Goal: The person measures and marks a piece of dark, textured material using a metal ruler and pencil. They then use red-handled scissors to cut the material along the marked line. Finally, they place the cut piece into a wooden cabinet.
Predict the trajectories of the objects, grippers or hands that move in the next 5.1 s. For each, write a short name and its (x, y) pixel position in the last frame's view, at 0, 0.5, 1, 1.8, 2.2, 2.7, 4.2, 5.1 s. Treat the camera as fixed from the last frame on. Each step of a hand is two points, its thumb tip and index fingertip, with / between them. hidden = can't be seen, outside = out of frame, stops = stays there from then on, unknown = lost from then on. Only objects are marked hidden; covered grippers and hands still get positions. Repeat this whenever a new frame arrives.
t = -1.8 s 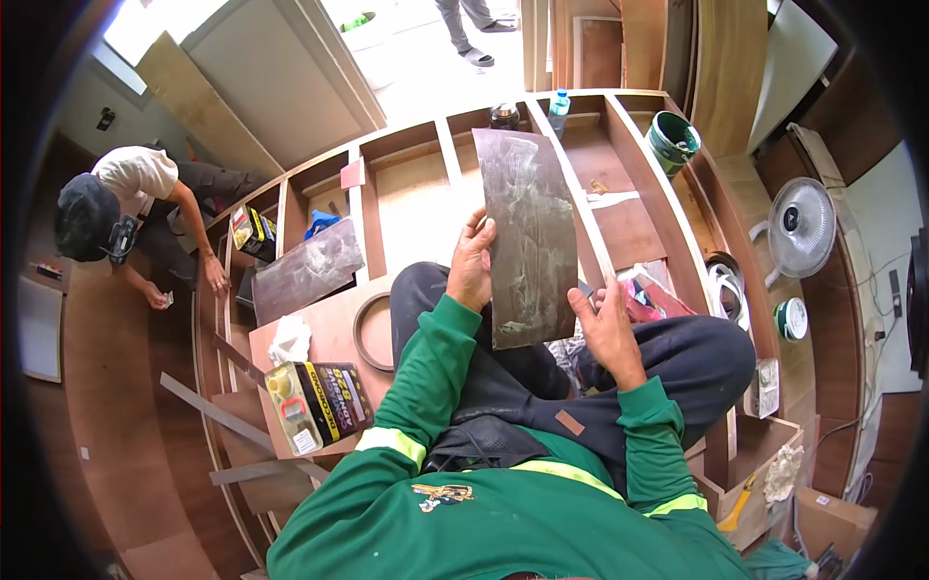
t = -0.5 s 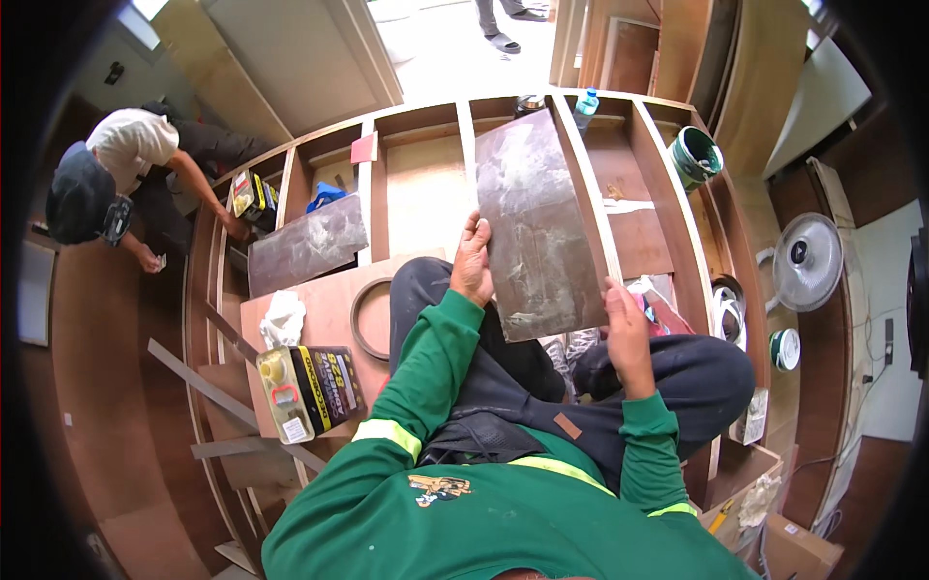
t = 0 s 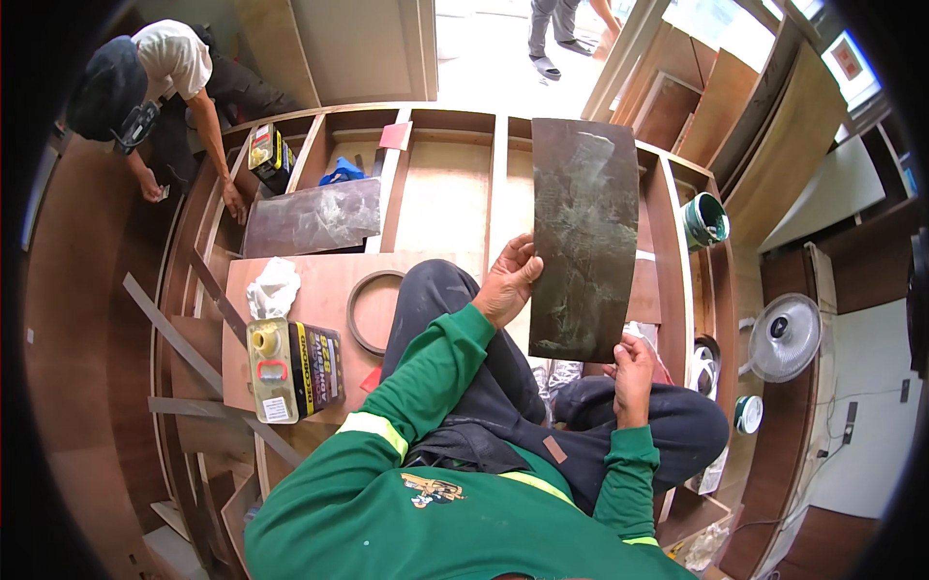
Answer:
dark textured laminate sheet: (584, 239) (582, 245) (553, 294) (545, 280) (551, 286) (561, 294) (566, 293) (629, 287)
black tumbler bottle: (563, 146) (563, 146) (563, 146) (562, 157) (644, 167) (656, 217) stops
small orange juice bottle: hidden (545, 219) (545, 219) (545, 219) (545, 219) hidden (628, 200) (631, 207)
left hand: (535, 260)/(533, 233) (549, 250)/(538, 233) (555, 246)/(504, 220) (570, 125)/(559, 131) (664, 132)/(659, 134) (666, 204)/(655, 202) (632, 184)/(632, 175) (561, 188)/(541, 188)
right hand: (619, 344)/(617, 333) (628, 330)/(626, 322) (599, 342)/(598, 333) (569, 368)/(570, 361) (571, 369)/(572, 364) (572, 372)/(574, 366) (577, 368)/(579, 364) (579, 339)/(587, 332)

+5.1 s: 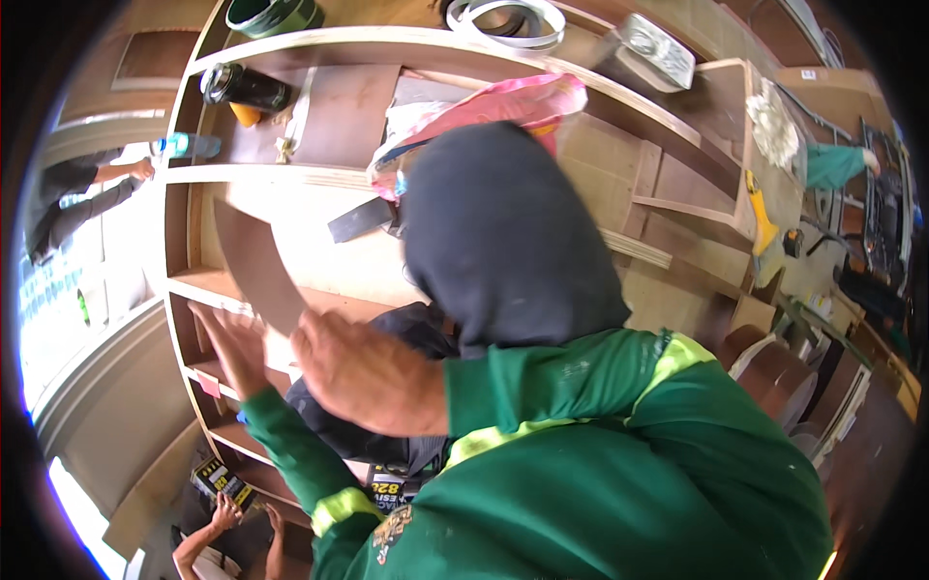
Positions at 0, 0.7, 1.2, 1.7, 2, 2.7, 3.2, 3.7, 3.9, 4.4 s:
dark textured laminate sheet: (261, 268) (247, 420) (267, 384) (263, 360) (265, 362) (281, 332) (236, 356) (243, 386) (244, 438) (201, 495)
small orange juice bottle: (247, 112) (247, 112) (229, 115) (211, 119) (217, 119) (219, 132) stops
red-handled scissors: hidden hidden hidden hidden hidden hidden (508, 227) (534, 169) (549, 135) (602, 19)
left hand: (194, 307)/(209, 291) (246, 388)/(235, 357) (238, 393)/(238, 361) (232, 379)/(243, 346) (232, 380)/(241, 348) (220, 398)/(223, 364) (207, 420)/(203, 386) (227, 462)/(213, 432) (230, 507)/(209, 479) (229, 510)/(186, 474)
right hand: (327, 368)/(321, 345) (297, 492)/(302, 444) (245, 105)/(253, 64) (217, 124)/(227, 104) (227, 136)/(237, 101) (208, 143)/(237, 152) (529, 244)/(526, 216) (563, 202)/(556, 180) (578, 195)/(570, 173) outside

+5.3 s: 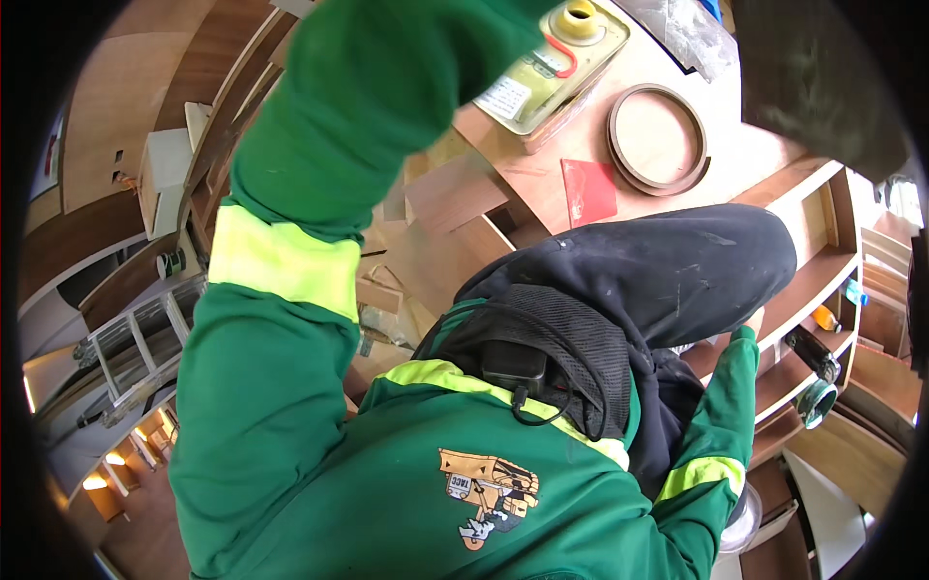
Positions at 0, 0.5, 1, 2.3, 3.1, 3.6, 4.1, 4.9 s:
dark textured laminate sheet: (816, 80) (810, 121) (792, 188) (864, 458) (843, 437) (858, 396) (828, 397) (792, 233)
black pencil: (373, 254) (373, 254) (373, 254) hidden (220, 21) (820, 367) (770, 334) (784, 274)
left hand: outside (376, 85)/(370, 69) (302, 170)/(295, 154) (373, 250)/(377, 231) (208, 54)/(217, 40) (754, 332)/(764, 321) (768, 339)/(780, 319) (750, 254)/(747, 246)
right hand: (737, 282)/(744, 281) (834, 301)/(831, 297) (896, 320)/(896, 286) (839, 521)/(846, 510) (831, 489)/(833, 477) (828, 463)/(823, 454) (811, 443)/(809, 433) (789, 256)/(785, 258)

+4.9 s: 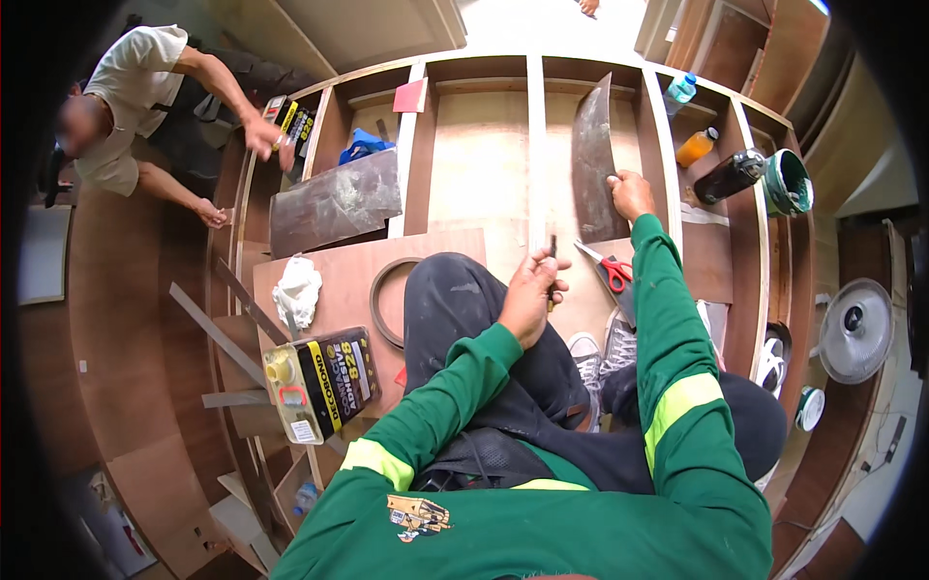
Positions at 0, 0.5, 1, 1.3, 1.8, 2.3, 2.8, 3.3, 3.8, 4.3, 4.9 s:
dark textured laminate sheet: (592, 162) (600, 169) (601, 160) (587, 156) (595, 164) (593, 163) (595, 163) (596, 165) (551, 155) (554, 163) (548, 146)
black pencil: (552, 264) (569, 313) (564, 248) (587, 195) (629, 187) (632, 178) (621, 109) (616, 101) (579, 100) (586, 108) (610, 129)
left hand: (554, 261)/(555, 251) (578, 290)/(585, 276) (579, 235)/(569, 218) (591, 196)/(587, 184) (598, 223)/(588, 217) (578, 229)/(592, 230) (581, 229)/(584, 233) (584, 221)/(589, 236) (560, 89)/(546, 82) (550, 85)/(539, 79) (553, 85)/(544, 80)
right hand: (612, 178)/(616, 181) (611, 179)/(623, 176) (619, 184)/(610, 160) (609, 171)/(600, 182) (618, 181)/(622, 193) (623, 178)/(627, 186) (606, 107)/(615, 117) (600, 111)/(603, 107) (554, 105)/(557, 111) (552, 108)/(550, 115) (592, 125)/(586, 123)

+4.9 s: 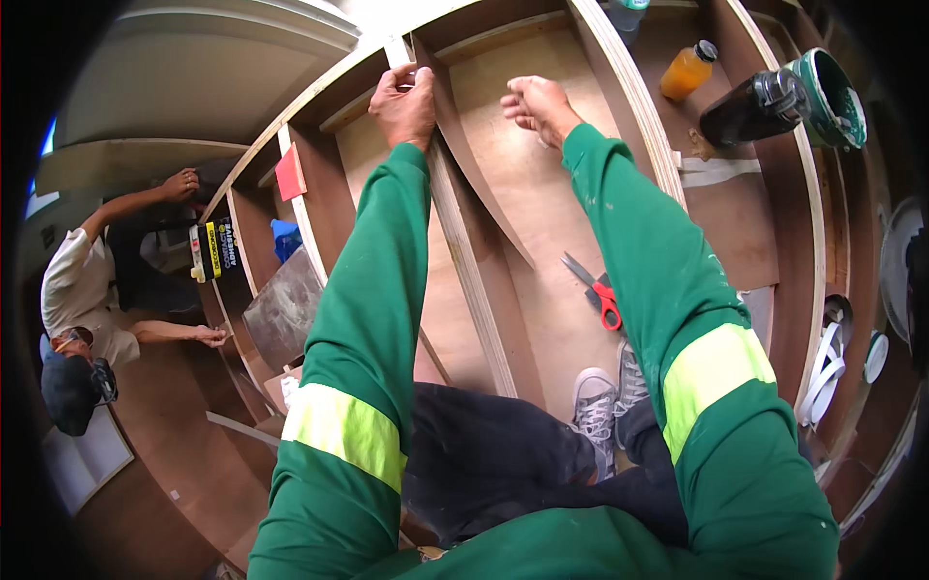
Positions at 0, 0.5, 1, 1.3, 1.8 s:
black pencil: (531, 96) (529, 72) (494, 67) (488, 63) (482, 62)
right hand: (515, 87)/(506, 87) (499, 61)/(490, 66) (464, 58)/(453, 62) (454, 52)/(447, 56) (450, 53)/(440, 57)

